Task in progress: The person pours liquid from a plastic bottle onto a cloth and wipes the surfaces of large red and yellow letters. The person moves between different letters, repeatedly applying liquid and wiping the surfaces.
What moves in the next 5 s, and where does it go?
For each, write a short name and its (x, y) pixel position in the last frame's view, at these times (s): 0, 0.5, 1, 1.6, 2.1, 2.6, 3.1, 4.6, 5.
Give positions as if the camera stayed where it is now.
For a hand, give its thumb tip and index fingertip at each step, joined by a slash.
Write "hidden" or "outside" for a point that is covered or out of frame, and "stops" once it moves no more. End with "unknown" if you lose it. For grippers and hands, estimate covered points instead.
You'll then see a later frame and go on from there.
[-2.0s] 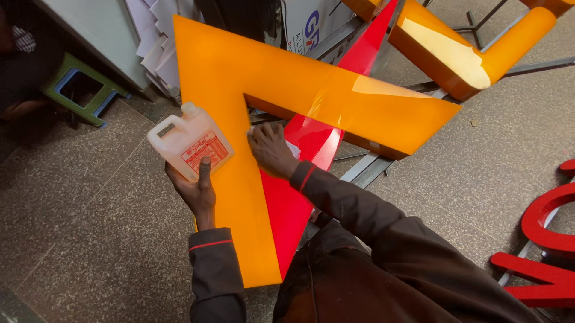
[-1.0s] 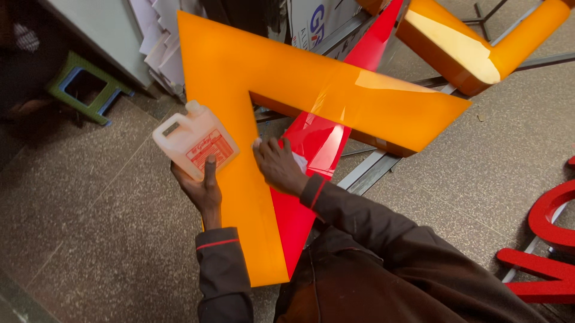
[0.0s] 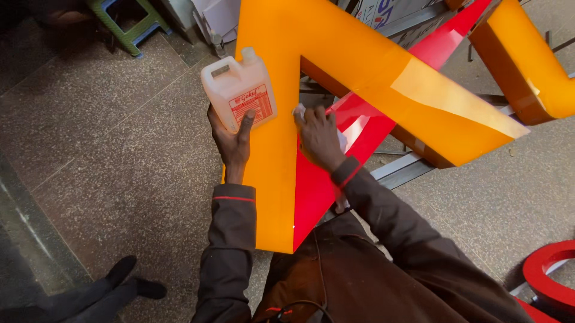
white cloth: (339, 140) (337, 158) (340, 157) (336, 155) (336, 154) (301, 103) (300, 95) (344, 153) (346, 148)
right hand: (305, 139)/(297, 119) (303, 153)/(295, 135) (305, 157)/(297, 138) (299, 147)/(295, 129) (302, 154)/(294, 134) (308, 124)/(298, 106) (303, 119)/(298, 100) (307, 145)/(297, 129) (309, 139)/(298, 119)

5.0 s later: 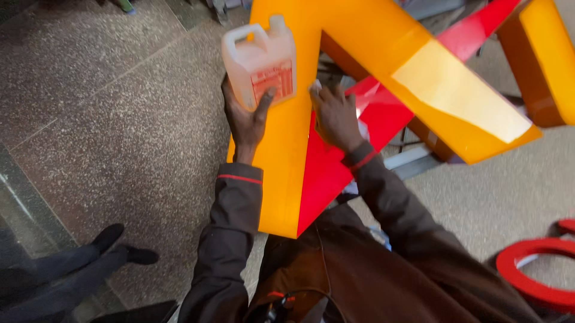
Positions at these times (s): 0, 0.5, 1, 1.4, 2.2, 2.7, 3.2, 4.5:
translucent plastic bottle with red label: (261, 65) (257, 62) (257, 59) (255, 58) (249, 60) (253, 58) (254, 53) (207, 89)
white cloth: (360, 129) (363, 115) (369, 115) (363, 122) (350, 95) (341, 74) (445, 108) (385, 68)
left hand: (276, 89)/(231, 64) (271, 90)/(232, 67) (272, 89)/(235, 65) (272, 88)/(232, 66) (263, 90)/(227, 71) (264, 88)/(228, 69) (274, 82)/(234, 64) (204, 118)/(189, 82)
right hand: (321, 117)/(312, 94) (318, 106)/(312, 87) (325, 128)/(309, 112) (316, 135)/(303, 117) (295, 23)/outside (351, 50)/(347, 43) (386, 93)/(404, 66) (350, 45)/outside

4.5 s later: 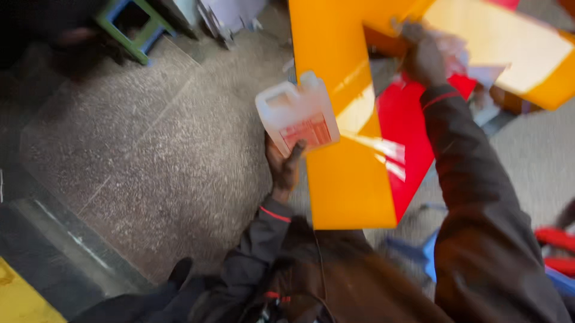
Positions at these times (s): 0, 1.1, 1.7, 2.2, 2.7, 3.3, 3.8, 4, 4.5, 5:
translucent plastic bottle with red label: (298, 117) outside outside outside outside outside outside outside outside outside
white cloth: (452, 56) (356, 41) (393, 20) (382, 38) (471, 55) (412, 66) (551, 109) (450, 54) (409, 47) (431, 71)
left hand: (303, 142)/(278, 116) outside outside outside outside outside outside outside outside (382, 10)/outside
right hand: (408, 45)/(385, 12) (298, 12)/outside outside (341, 27)/(363, 9) (449, 27)/(457, 24) (376, 43)/(390, 24) (548, 63)/outside (418, 14)/(423, 5) (419, 36)/(423, 40) (426, 81)/(435, 81)

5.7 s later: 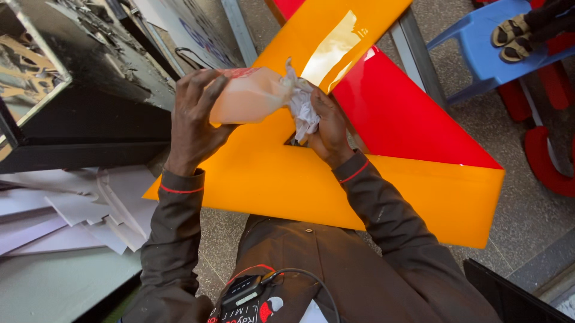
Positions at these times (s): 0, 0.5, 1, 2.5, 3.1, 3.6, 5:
translucent plastic bottle with red label: (246, 95) (240, 88) (257, 87) (238, 99) (234, 72) (264, 65) (246, 60)
white cloth: (302, 105) (295, 105) (289, 123) (350, 66) (451, 78) (390, 98) (368, 65)
left hand: (245, 120)/(231, 81) (230, 103)/(233, 73) (244, 104)/(249, 61) (251, 130)/(217, 93) (251, 102)/(228, 78) (284, 94)/(244, 58) (272, 92)/(231, 69)
right hand: (314, 94)/(300, 81) (304, 94)/(292, 79) (295, 102)/(280, 86) (374, 59)/(364, 35) (490, 86)/(502, 43) (340, 135)/(349, 101) (328, 110)/(328, 74)

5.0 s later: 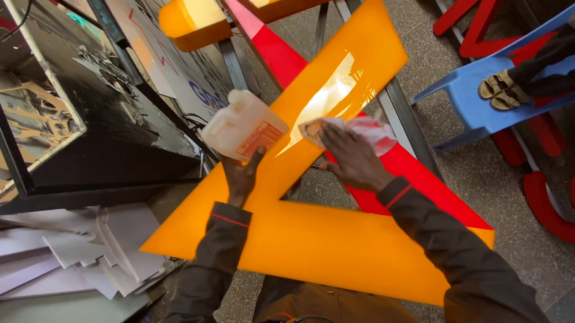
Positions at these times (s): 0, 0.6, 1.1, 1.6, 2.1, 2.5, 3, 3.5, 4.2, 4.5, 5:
translucent plastic bottle with red label: (244, 127) (243, 116) (237, 119) (241, 120) (232, 85) outside (170, 6) (181, 8) (181, 6) stops
white cloth: (356, 133) (301, 67) (242, 16) (233, 4) (248, 21) outside outside outside outside stops
left hand: (267, 154)/(230, 134) (264, 139)/(229, 117) (252, 137)/(237, 122) (256, 138)/(240, 124) (255, 105)/(224, 95) (203, 9)/(153, 14) (194, 14)/(152, 24) (203, 18)/(161, 25) (205, 19)/(162, 23) (203, 14)/(159, 23) (205, 19)/(160, 22)
right hand: (320, 172)/(319, 138) (269, 98)/(275, 68) (219, 37)/(221, 8) (200, 26)/outside (227, 51)/(225, 16) (209, 17)/outside (223, 8)/(221, 4) outside outside outside outside

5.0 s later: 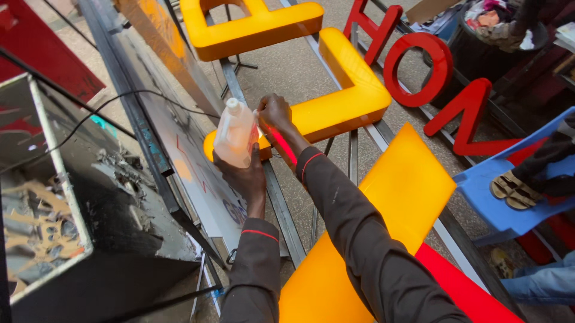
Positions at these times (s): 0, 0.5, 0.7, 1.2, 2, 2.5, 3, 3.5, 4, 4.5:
white cloth: (257, 113) (255, 109) (263, 118) (265, 119) (268, 121) (258, 115) hidden hidden hidden hidden
right hand: (250, 116)/(250, 114) (245, 111)/(249, 110) (261, 127)/(264, 125) (256, 126)/(255, 124) (285, 132)/(260, 123) (267, 125)/(251, 123) (249, 120)/(249, 114) (244, 102)/(247, 110) (250, 111)/(249, 114) (257, 110)/(254, 114)

